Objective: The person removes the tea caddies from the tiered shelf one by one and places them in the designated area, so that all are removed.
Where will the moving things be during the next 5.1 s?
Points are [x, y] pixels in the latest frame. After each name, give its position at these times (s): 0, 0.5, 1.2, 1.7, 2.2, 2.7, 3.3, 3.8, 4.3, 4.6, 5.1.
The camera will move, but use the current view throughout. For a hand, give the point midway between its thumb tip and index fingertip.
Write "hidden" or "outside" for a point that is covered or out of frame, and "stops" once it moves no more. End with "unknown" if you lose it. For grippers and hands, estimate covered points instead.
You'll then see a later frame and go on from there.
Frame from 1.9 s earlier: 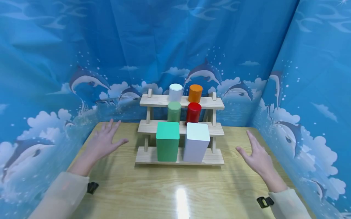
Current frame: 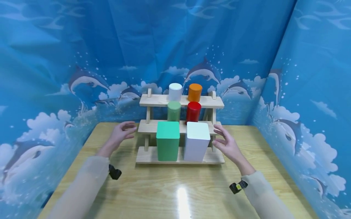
white square tea caddy: [197, 141] [197, 141] [197, 141] [196, 141] [198, 146] [199, 153] [196, 160] [185, 166] [173, 167] [166, 168] [158, 167]
right hand: [213, 133] [206, 133] [203, 134] [202, 134] [204, 140] [206, 147] [203, 156] [193, 163] [181, 167] [173, 168] [165, 168]

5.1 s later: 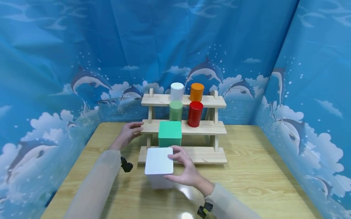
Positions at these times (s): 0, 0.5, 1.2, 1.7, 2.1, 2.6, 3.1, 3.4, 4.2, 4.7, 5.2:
white square tea caddy: [160, 167] [151, 170] [146, 171] stops
right hand: [166, 168] [157, 169] [153, 171] [159, 167] [166, 163] [179, 153] [181, 143] [180, 137] [171, 134] [171, 135] [172, 140]

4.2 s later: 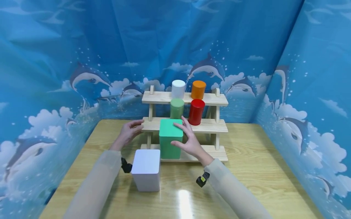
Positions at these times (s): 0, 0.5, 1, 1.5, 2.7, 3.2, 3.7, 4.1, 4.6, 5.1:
green square tea caddy: [171, 138] [170, 140] [172, 141] [174, 147] [178, 166] [176, 168] stops
right hand: [172, 132] [172, 134] [173, 139] [176, 146] [181, 164] [178, 167] [177, 169] [177, 169] [182, 165] [192, 153]

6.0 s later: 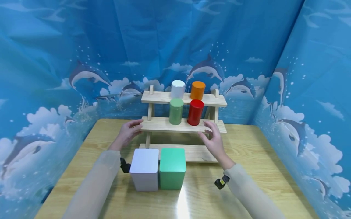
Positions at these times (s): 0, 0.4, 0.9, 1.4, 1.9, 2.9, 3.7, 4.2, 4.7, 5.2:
red cylindrical tea caddy: [195, 113] [195, 113] [195, 113] [194, 113] [195, 113] [196, 118] [195, 127] [196, 138] [197, 150] [196, 163]
right hand: [201, 127] [202, 117] [200, 110] [197, 108] [197, 109] [200, 115] [201, 126] [202, 137] [204, 150] [200, 163]

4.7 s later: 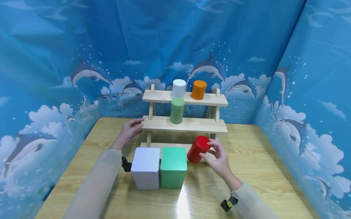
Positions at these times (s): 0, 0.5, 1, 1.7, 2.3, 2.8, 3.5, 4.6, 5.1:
red cylindrical tea caddy: [198, 150] [197, 162] [195, 168] [193, 171] stops
right hand: [205, 149] [201, 162] [199, 169] [197, 172] [198, 169] [203, 164] [203, 155] [197, 133] [193, 123]

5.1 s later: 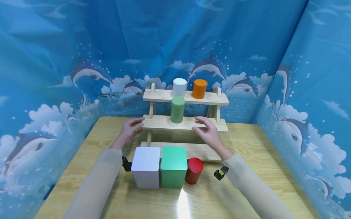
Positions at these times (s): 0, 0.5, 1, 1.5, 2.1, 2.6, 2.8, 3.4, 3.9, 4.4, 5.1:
pale green cylindrical tea caddy: [177, 109] [177, 109] [177, 109] [177, 110] [180, 111] [181, 111] [182, 113] [185, 117] [190, 123] [194, 128] [202, 137]
right hand: [193, 123] [188, 116] [183, 109] [181, 106] [181, 108] [183, 108] [186, 108] [189, 113] [195, 120] [200, 126] [208, 136]

